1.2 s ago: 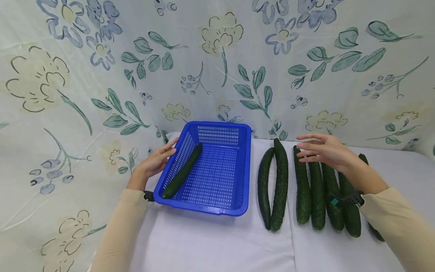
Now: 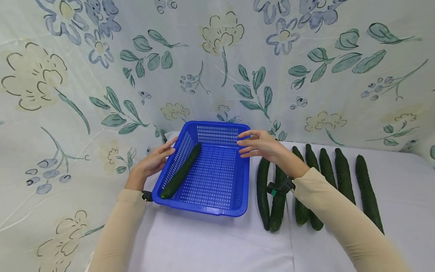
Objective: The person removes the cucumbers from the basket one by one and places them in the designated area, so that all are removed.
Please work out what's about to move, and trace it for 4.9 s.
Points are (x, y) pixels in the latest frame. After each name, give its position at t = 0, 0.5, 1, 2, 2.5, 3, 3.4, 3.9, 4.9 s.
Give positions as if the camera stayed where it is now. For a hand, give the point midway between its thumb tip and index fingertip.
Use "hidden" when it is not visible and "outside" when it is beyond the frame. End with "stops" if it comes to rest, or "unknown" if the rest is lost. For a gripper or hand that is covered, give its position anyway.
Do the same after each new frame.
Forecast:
green cucumber: (182, 172) (182, 172) (182, 172) (182, 172) (182, 172) (182, 173) (182, 172) (184, 171) (192, 166)
right hand: (242, 140) (218, 144) (205, 148) (194, 152) (192, 156) (191, 157) (191, 158) (194, 156) (200, 147)

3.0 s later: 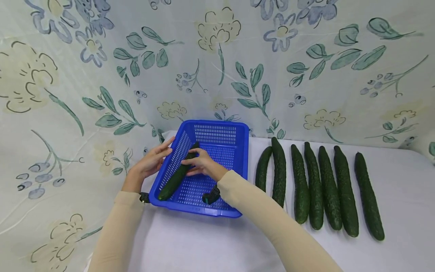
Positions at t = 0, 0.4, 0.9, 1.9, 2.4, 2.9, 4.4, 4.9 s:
green cucumber: (179, 173) (179, 173) (182, 172) (189, 166) (203, 162) (221, 162) (273, 163) (289, 163)
right hand: (188, 157) (188, 158) (191, 156) (198, 147) (210, 141) (227, 140) (277, 142) (295, 142)

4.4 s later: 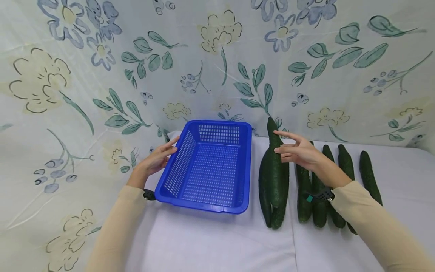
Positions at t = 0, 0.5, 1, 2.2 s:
green cucumber: (275, 161) (291, 161) (305, 165) (337, 178)
right hand: (280, 141) (297, 140) (310, 144) (343, 156)

